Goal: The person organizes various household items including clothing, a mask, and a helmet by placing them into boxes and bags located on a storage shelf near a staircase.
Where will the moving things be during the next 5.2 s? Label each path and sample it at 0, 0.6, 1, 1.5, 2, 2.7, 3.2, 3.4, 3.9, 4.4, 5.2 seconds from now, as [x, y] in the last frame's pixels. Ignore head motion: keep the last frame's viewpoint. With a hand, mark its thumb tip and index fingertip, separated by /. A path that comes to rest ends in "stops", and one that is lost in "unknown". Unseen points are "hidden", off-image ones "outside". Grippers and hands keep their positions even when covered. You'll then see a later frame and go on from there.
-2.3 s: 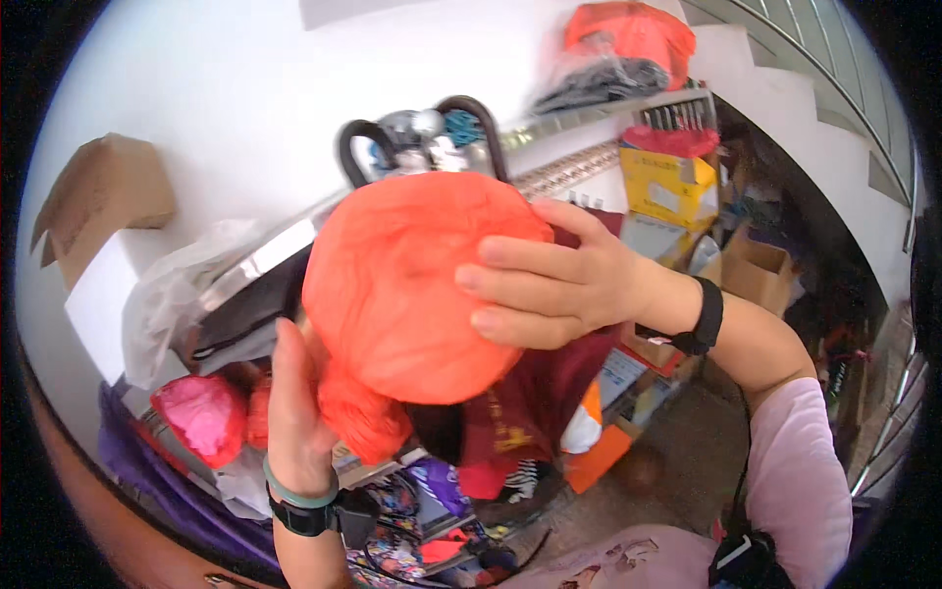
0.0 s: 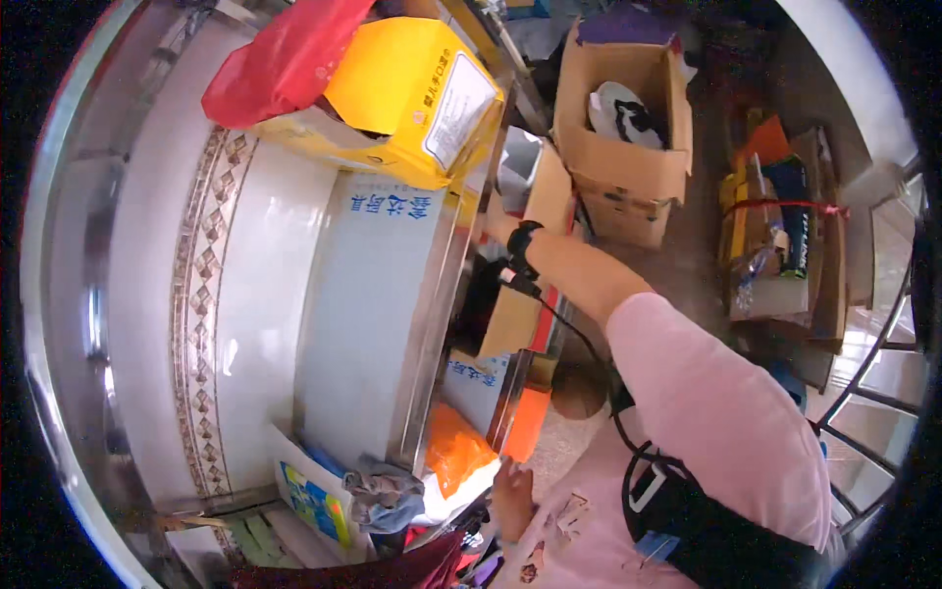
left hand: [523, 471]/[511, 459] [543, 510]/[527, 496] [541, 568]/[528, 559] outside unknown
right hand: [460, 210]/[463, 194] [508, 334]/[498, 322] [500, 524]/[494, 514] outside outside outside outside outside outside outside outside

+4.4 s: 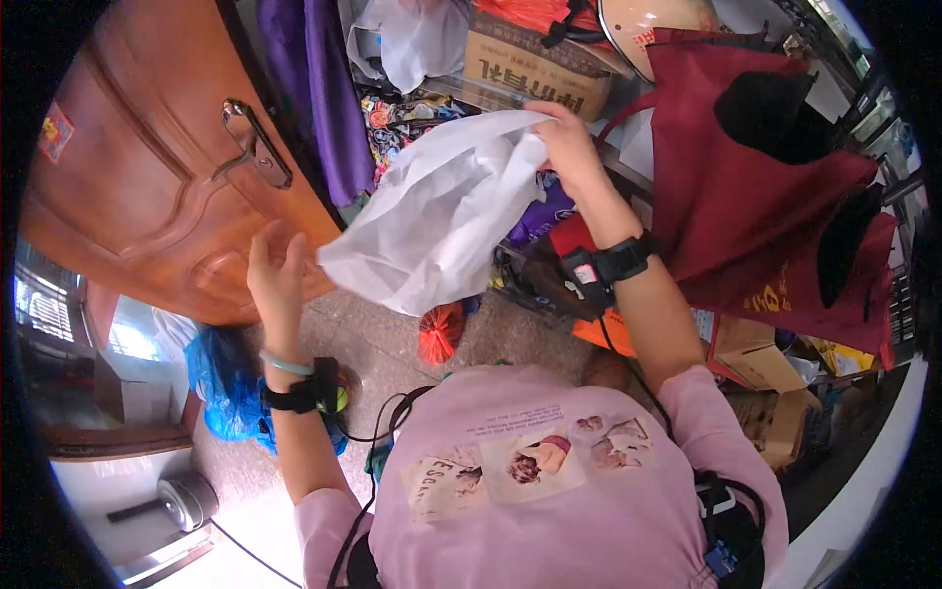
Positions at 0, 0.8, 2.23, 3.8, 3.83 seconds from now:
white fabric bag: [439, 214] [378, 267] [411, 266] [413, 345] [409, 351]
left hand: [302, 239]/[299, 235] [328, 238]/[354, 222] [305, 204]/[312, 209] [404, 369]/[381, 345] [399, 375]/[374, 352]
right hand: [533, 126]/[520, 111] [476, 251]/[477, 204] [540, 219]/[547, 210] [390, 326]/[375, 319] [381, 339]/[366, 326]

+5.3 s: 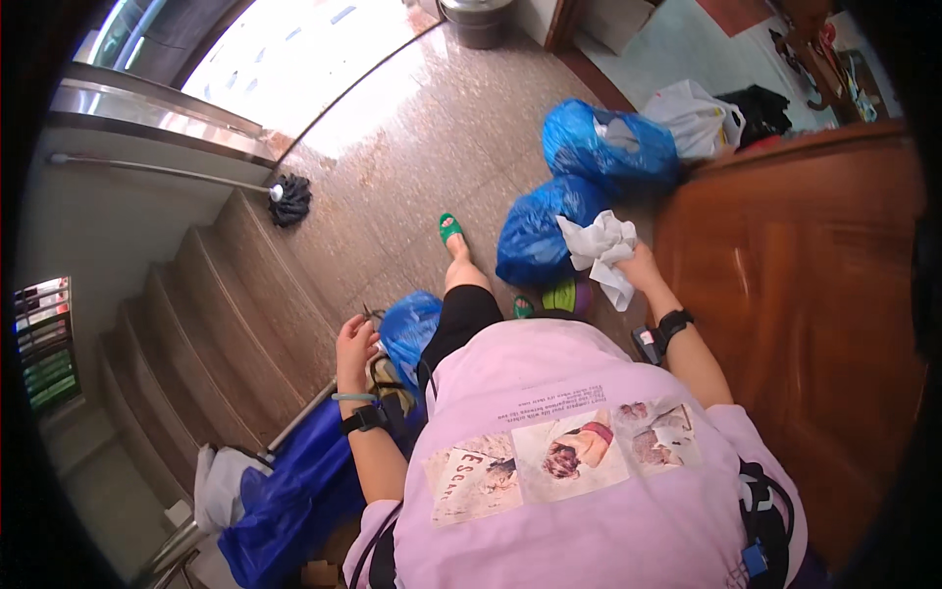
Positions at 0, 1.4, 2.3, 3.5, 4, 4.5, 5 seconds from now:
white fabric bag: [601, 250] [660, 44] [746, 10] [755, 92] [766, 104] stops
left hand: [364, 318]/[360, 312] outside [747, 3]/[747, 9] [754, 85]/[757, 83] [763, 94]/[769, 97] [731, 66]/[732, 74] [744, 76]/[741, 76]
right hand: [609, 259]/[614, 241] [664, 45]/[672, 58] unknown

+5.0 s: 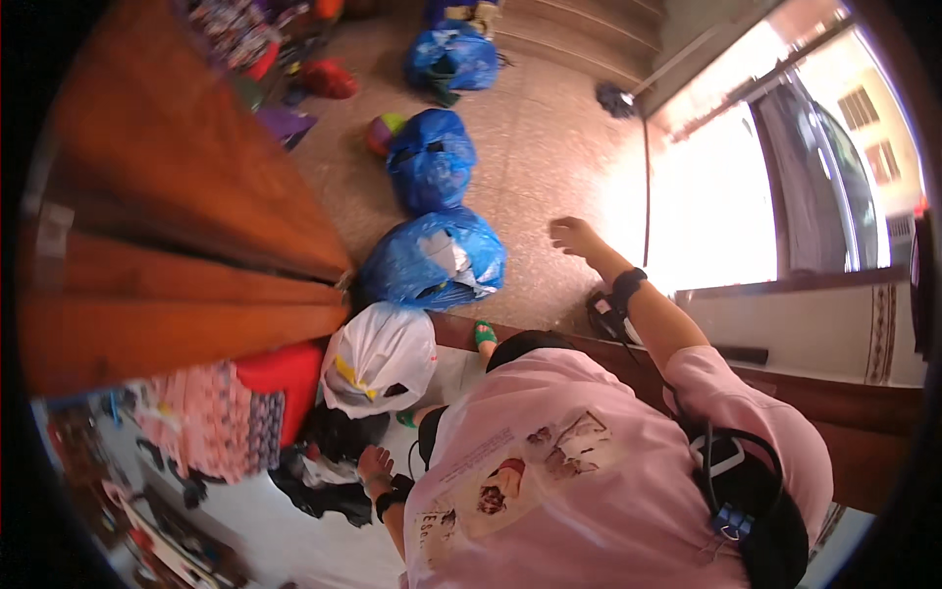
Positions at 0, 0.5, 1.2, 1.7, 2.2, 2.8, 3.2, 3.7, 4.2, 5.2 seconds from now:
left hand: [370, 446]/[372, 446] [320, 359]/[313, 359] [403, 260]/[402, 254] [395, 145]/[389, 147] [425, 107]/[420, 115] [387, 145]/[385, 152] [297, 134]/[297, 141] [234, 109]/[234, 111] unknown
right hand: [552, 234]/[546, 225] [621, 300]/[617, 301] [625, 128]/[619, 129] [585, 83]/[584, 90] [515, 6]/[514, 7] [458, 16]/[462, 21] [368, 10]/[368, 14] outside/[313, 1] outside unknown

